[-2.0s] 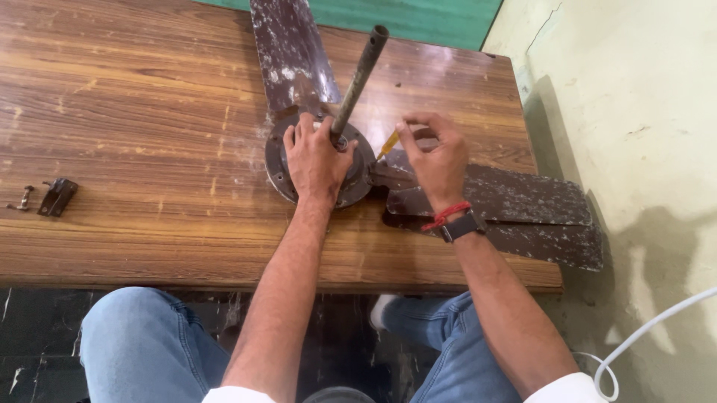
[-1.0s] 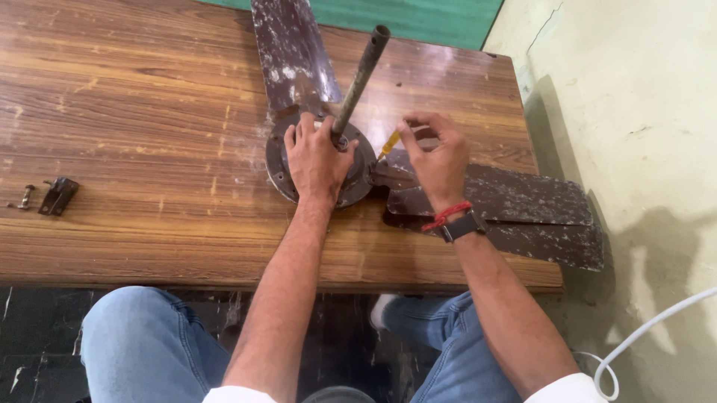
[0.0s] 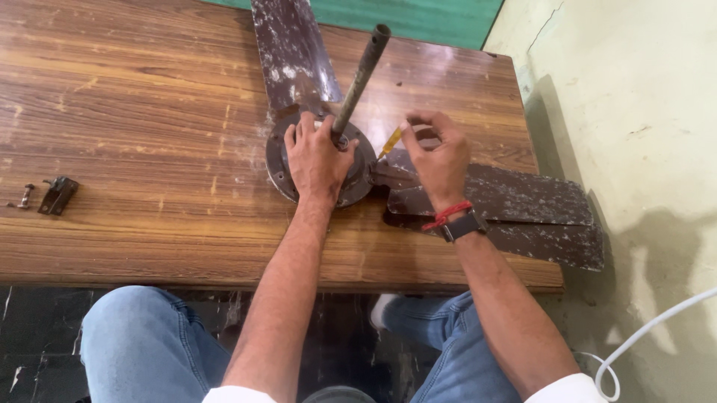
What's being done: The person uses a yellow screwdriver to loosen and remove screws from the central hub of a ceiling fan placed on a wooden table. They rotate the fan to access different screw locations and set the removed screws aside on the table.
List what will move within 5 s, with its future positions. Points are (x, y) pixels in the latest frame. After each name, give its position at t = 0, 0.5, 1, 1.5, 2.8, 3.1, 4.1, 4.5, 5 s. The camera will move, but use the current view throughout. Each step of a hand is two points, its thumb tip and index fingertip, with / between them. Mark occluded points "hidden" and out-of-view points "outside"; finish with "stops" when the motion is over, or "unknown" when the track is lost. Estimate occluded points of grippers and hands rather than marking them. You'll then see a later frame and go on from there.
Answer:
yellow screwdriver: (391, 142) (391, 142) (391, 142) (390, 144) (392, 144) (403, 157) (392, 164) (398, 154) (367, 210)
right hand: (406, 126)/(409, 118) (407, 126)/(408, 117) (406, 127)/(408, 118) (405, 127)/(409, 118) (407, 126)/(410, 117) (411, 127)/(408, 122) (382, 167)/(378, 163) (379, 161)/(377, 153) (359, 232)/(354, 222)

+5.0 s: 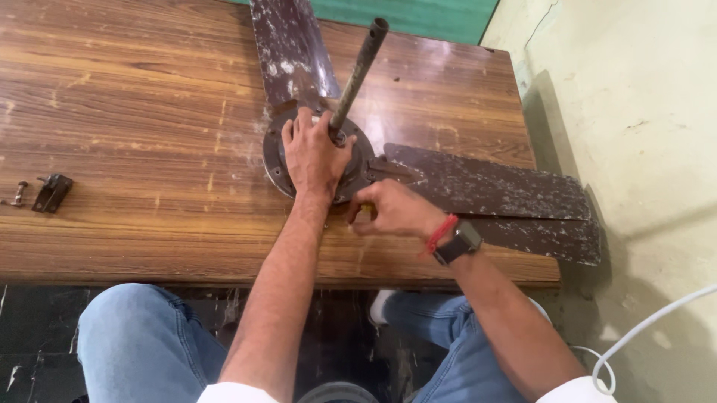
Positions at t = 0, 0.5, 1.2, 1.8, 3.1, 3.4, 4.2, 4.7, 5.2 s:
yellow screwdriver: (366, 208) hidden hidden hidden (392, 249) (391, 262) (389, 264) (379, 263) (385, 244)
ceiling fan motor with downrod: (318, 154) (317, 155) (318, 153) (320, 153) (317, 163) (317, 166) (321, 168) (322, 174) (328, 173)
brown speckled fan blade: (484, 187) (484, 187) (484, 187) (489, 188) (502, 182) stops
left hand: (354, 140)/(331, 124) (353, 139)/(332, 124) (354, 140)/(332, 125) (355, 141)/(336, 128) (341, 151)/(316, 122) (338, 153)/(311, 117) (317, 103)/(310, 96) (326, 117)/(313, 120) (347, 129)/(346, 121)
right hand: (358, 231)/(353, 220) (334, 233)/(336, 225) (335, 233)/(339, 227) (396, 197)/(392, 195) (379, 252)/(382, 237) (379, 265)/(379, 245) (376, 266)/(380, 246) (368, 269)/(372, 248) (371, 247)/(372, 232)

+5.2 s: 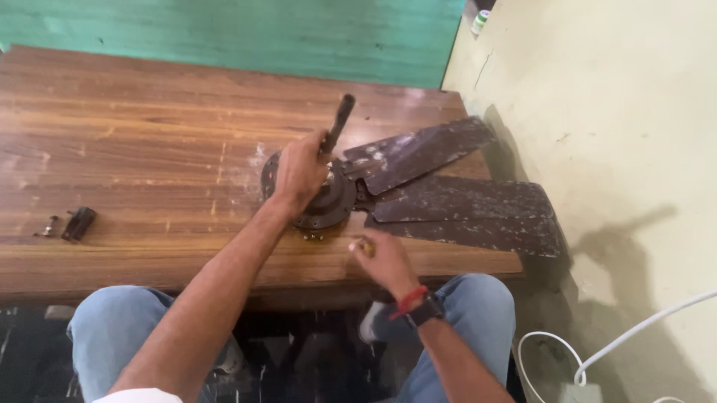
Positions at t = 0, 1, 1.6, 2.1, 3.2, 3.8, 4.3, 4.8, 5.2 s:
yellow screwdriver: (365, 246) (404, 124) (391, 133) hidden hidden hidden hidden hidden hidden
ceiling fan motor with downrod: (313, 188) (326, 152) (321, 156) (321, 164) stops
left hand: (325, 152)/(325, 146) (347, 172)/(344, 125) (351, 187)/(339, 134) (352, 191)/(337, 143) stops
right hand: (354, 248)/(355, 238) (396, 122)/(400, 109) (379, 138)/(386, 125) (377, 147)/(381, 133) (375, 152)/(368, 133) (380, 148)/(379, 136) (383, 144)/(385, 135) stops

